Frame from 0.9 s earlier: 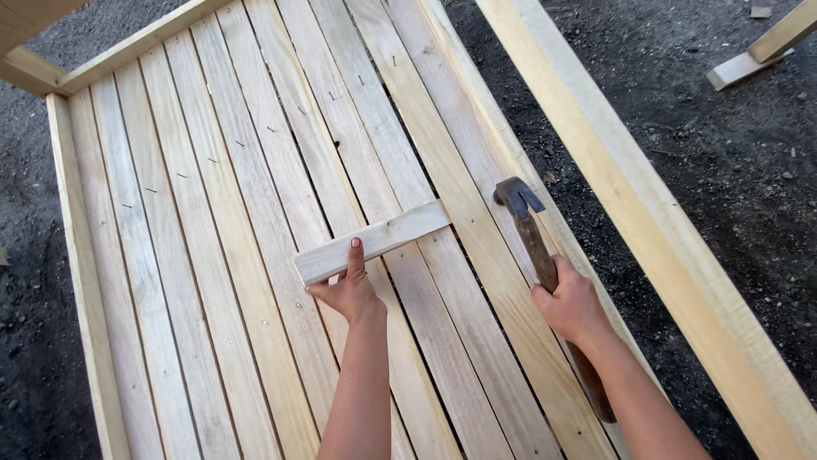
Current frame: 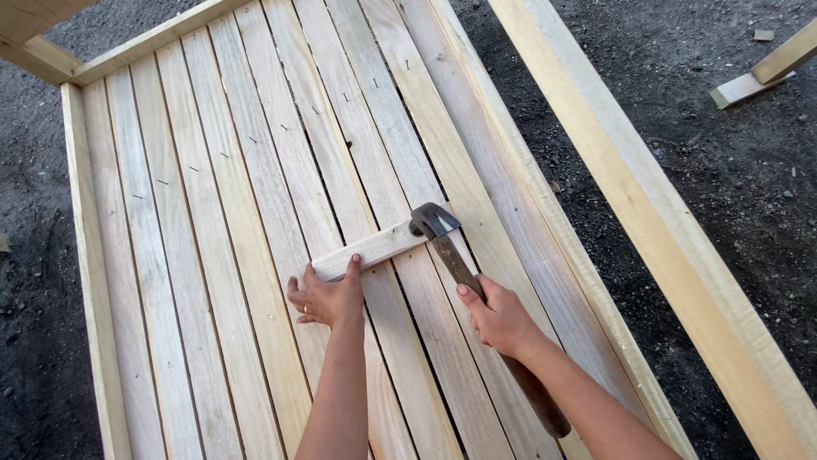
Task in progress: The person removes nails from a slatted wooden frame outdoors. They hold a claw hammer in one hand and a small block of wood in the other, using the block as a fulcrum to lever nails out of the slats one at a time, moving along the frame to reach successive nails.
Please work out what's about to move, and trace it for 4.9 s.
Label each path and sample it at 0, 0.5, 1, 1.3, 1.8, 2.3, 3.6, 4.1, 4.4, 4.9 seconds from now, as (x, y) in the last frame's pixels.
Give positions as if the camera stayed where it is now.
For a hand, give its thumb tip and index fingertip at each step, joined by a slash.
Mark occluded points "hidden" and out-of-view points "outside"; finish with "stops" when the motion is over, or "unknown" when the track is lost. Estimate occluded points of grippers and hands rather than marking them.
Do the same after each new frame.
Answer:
claw hammer with wooden handle: (475, 291) (571, 288) (571, 306) (560, 312) (572, 274) (536, 272) (560, 299) (527, 335) (537, 344) (562, 318)
small pale wooden block: (379, 247) (394, 226) (370, 239) (381, 236) (420, 204) (448, 204) (396, 225) (420, 212) (410, 214) (401, 225)
left hand: (358, 259)/(300, 269) (409, 222)/(376, 200) (386, 234)/(363, 218) (402, 229)/(381, 211) (445, 203)/(433, 190) (465, 202)/(449, 174) (428, 225)/(410, 202) (447, 219)/(430, 195) (439, 222)/(422, 195) (436, 226)/(418, 202)
right hand: (461, 289)/(468, 304) (560, 269)/(553, 286) (552, 296)/(555, 312) (544, 303)/(550, 321) (562, 292)/(557, 295) (547, 322)/(566, 319) (548, 287)/(546, 305) (518, 327)/(530, 341) (528, 338)/(538, 354) (554, 308)/(550, 325)

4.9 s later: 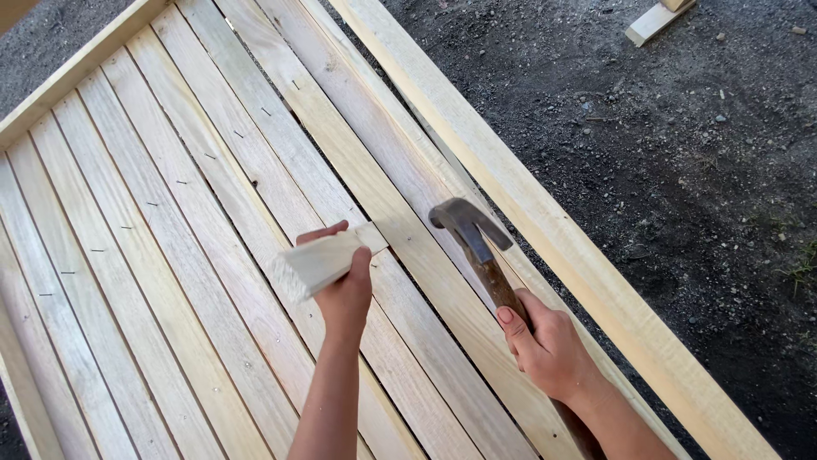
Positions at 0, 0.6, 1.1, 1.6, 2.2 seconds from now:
claw hammer with wooden handle: (513, 313) (514, 314) (502, 327) (524, 316) (525, 318)
small pale wooden block: (328, 258) (353, 278) (361, 264) (354, 268) (400, 340)
left hand: (366, 249)/(341, 229) (381, 261)/(357, 242) (382, 253)/(359, 231) (382, 251)/(356, 235) (402, 269)/(398, 280)
right hand: (501, 306)/(504, 322) (504, 312)/(506, 318) (501, 313)/(490, 335) (520, 291)/(506, 315) (520, 290)/(508, 311)

